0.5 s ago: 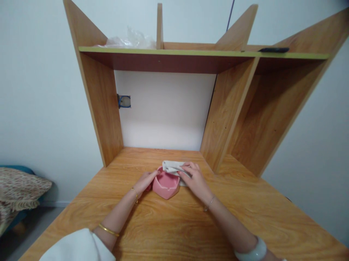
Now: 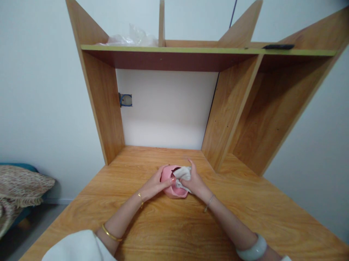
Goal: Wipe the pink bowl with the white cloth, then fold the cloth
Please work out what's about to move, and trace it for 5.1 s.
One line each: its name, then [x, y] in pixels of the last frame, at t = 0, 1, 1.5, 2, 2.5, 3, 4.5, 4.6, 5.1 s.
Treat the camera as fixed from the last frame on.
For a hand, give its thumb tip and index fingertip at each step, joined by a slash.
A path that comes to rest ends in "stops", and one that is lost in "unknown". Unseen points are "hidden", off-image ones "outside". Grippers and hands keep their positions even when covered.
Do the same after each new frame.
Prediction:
pink bowl: [172, 181] [174, 172] [174, 173] [172, 172] [175, 172] [174, 174] [171, 171] [172, 173] [170, 179]
white cloth: [179, 170] [184, 175] [186, 178] [184, 175] [186, 176] [186, 179] [185, 189] [185, 190] [183, 193]
left hand: [173, 181]/[171, 166] [178, 180]/[169, 167] [177, 183]/[169, 165] [176, 177]/[169, 166] [178, 179]/[170, 164] [175, 182]/[170, 161] stops

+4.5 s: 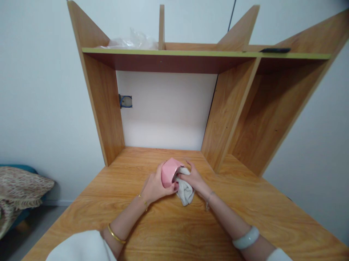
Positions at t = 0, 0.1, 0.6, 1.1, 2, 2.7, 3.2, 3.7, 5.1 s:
pink bowl: [171, 173] [172, 174] [170, 180] [174, 169] [173, 173] [173, 181] [173, 176] [173, 177] [171, 166]
white cloth: [185, 190] [185, 191] [183, 194] [184, 193] [186, 191] [188, 196] [187, 194] [189, 195] [179, 197]
left hand: [176, 185]/[166, 162] [175, 187]/[166, 163] [171, 185]/[167, 163] [177, 181]/[166, 161] [172, 178]/[163, 160] [170, 185]/[170, 166] [173, 178]/[164, 160] [177, 184]/[168, 162] [167, 167]/[161, 159]

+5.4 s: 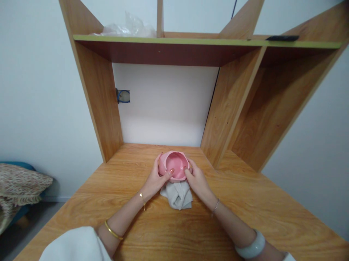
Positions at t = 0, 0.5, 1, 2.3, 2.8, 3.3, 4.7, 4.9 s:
pink bowl: [174, 166] [195, 157] [202, 164] stops
white cloth: [178, 194] [179, 191] [173, 189] [171, 187] [173, 190] [177, 179] [174, 185] [174, 184]
left hand: [173, 170]/[162, 154] [175, 181]/[169, 161] [158, 170]/[161, 165] [158, 164]/[158, 168] [164, 168]/[165, 171] [162, 163]/[163, 162] [148, 178]/[154, 174] [146, 178]/[151, 176]
right hand: [185, 169]/[182, 159] [206, 159]/[202, 155] [212, 163]/[210, 159] [180, 178]/[177, 174] [177, 187]/[169, 173] [185, 175]/[186, 172] [185, 192]/[183, 187] [187, 188]/[185, 189]

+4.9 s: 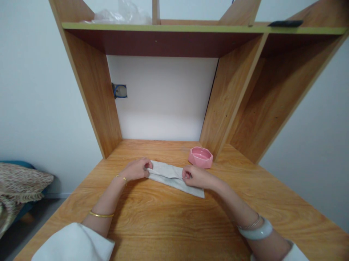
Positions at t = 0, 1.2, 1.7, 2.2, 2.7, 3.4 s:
white cloth: [173, 178] [187, 178] [178, 179] [175, 182] [179, 180] [208, 176]
left hand: [147, 172]/[151, 170] [169, 188]/[184, 187] [151, 166]/[152, 166] [162, 165]/[163, 167] [164, 172]/[164, 172] [164, 171]/[166, 169]

